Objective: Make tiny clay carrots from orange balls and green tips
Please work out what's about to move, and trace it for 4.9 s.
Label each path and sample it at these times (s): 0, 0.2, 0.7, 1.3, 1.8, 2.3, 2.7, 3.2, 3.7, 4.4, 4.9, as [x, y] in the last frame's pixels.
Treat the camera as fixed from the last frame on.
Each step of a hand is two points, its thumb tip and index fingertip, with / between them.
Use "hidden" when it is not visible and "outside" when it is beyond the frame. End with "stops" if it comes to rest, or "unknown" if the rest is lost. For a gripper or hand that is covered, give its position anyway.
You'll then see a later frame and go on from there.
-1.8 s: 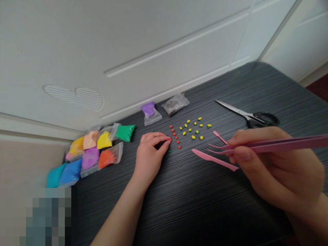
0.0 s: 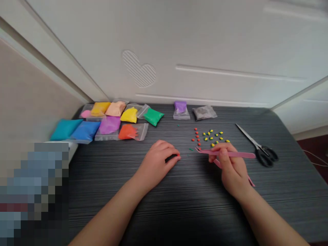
pink curved tweezers: [225, 154] [235, 156] [221, 167] [226, 174] [235, 170] [237, 167] [229, 169] [190, 185] [188, 179] [208, 199] [208, 199]
small orange clay ball: [179, 156] [178, 156] [179, 155] [179, 156] [179, 156] [177, 152] [176, 152] [169, 145] [166, 140] hidden hidden
left hand: [180, 158]/[182, 157] [179, 158]/[180, 156] [178, 159]/[182, 155] [179, 159]/[180, 158] [180, 160]/[180, 158] [177, 157]/[181, 149] [177, 156]/[179, 152] [171, 148]/[172, 144] [168, 144]/[168, 140] stops
right hand: [220, 151]/[211, 152] [224, 152]/[218, 150] [209, 167]/[203, 161] [207, 168]/[209, 164] [215, 161]/[210, 151] [217, 159]/[212, 149] [209, 164]/[206, 155] [190, 192]/[178, 180] [191, 186]/[183, 180] [192, 183]/[181, 175] [186, 185]/[177, 179]

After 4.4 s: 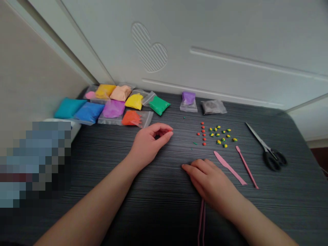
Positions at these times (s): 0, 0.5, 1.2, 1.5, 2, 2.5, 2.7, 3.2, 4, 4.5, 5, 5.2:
tiny green clay bit: [193, 148] [193, 148] [192, 146] hidden hidden hidden hidden [190, 149] [191, 148] [190, 148] [186, 152] [188, 151]
right hand: [193, 177]/[182, 167] [186, 177]/[178, 170] [198, 156]/[192, 148] [201, 159]/[194, 148] [197, 160]/[190, 150] [196, 161]/[189, 149] [195, 162]/[188, 151] [196, 152]/[195, 149] [196, 150]/[194, 148] [194, 149]/[192, 148] [192, 156]/[189, 154] [195, 156]/[190, 152]

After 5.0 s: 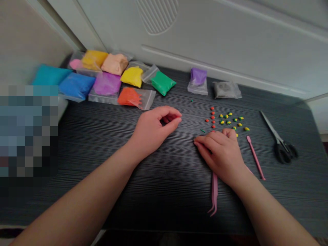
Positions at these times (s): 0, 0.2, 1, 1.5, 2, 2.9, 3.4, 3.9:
right hand: [199, 144]/[195, 142] [202, 145]/[197, 140] [202, 155]/[194, 144] [199, 156]/[192, 144] [200, 157]/[192, 146] [199, 156]/[193, 142] [203, 152]/[197, 137] [209, 149]/[203, 139]

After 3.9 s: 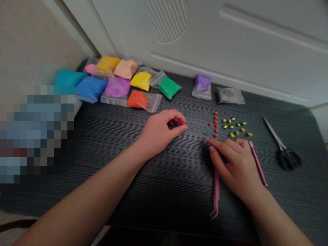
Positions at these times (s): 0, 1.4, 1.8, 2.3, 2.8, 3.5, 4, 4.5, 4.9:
pink plastic clay knife: hidden [242, 166] [231, 161] [212, 152] [206, 152] [205, 152] [206, 152] [206, 152] [212, 151]
left hand: [187, 128]/[186, 125] [189, 121]/[186, 125] [188, 124]/[187, 120] stops
right hand: [211, 152]/[206, 142] [237, 162]/[236, 158] [226, 160]/[226, 156] [209, 155]/[210, 152] [205, 157]/[204, 153] [205, 157]/[204, 152] [205, 156]/[205, 154] [205, 155]/[205, 154] [210, 155]/[209, 149]

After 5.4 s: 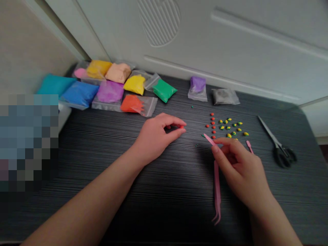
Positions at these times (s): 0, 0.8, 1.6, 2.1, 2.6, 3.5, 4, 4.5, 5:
pink curved tweezers: [217, 188] [217, 188] [220, 188] [241, 188] [257, 196] [279, 203] [305, 178] [234, 135] [228, 139]
pink plastic clay knife: [218, 149] [251, 175] stops
left hand: [185, 129]/[186, 123] [185, 123]/[184, 123] [181, 117]/[179, 109] [170, 143]/[169, 135] [185, 134]/[182, 128] [184, 133]/[183, 133] [192, 131]/[187, 127] [188, 130]/[187, 124] [188, 130]/[189, 124]
right hand: [215, 151]/[214, 143] [243, 168]/[237, 164] [217, 181]/[221, 186] [240, 190]/[235, 172] [252, 193]/[245, 182] [277, 196]/[266, 193] [271, 179]/[276, 163] [216, 143]/[214, 140] [210, 147]/[209, 145]

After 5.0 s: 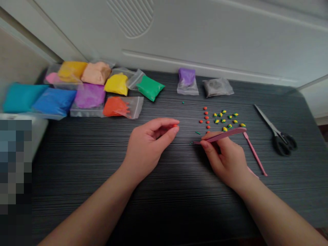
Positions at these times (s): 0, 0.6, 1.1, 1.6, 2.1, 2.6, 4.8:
pink curved tweezers: [220, 136] [216, 137] [214, 140] [224, 133] hidden hidden hidden
left hand: [177, 131]/[178, 124] [178, 131]/[180, 125] [181, 130]/[179, 131] [180, 132]/[181, 125] unknown

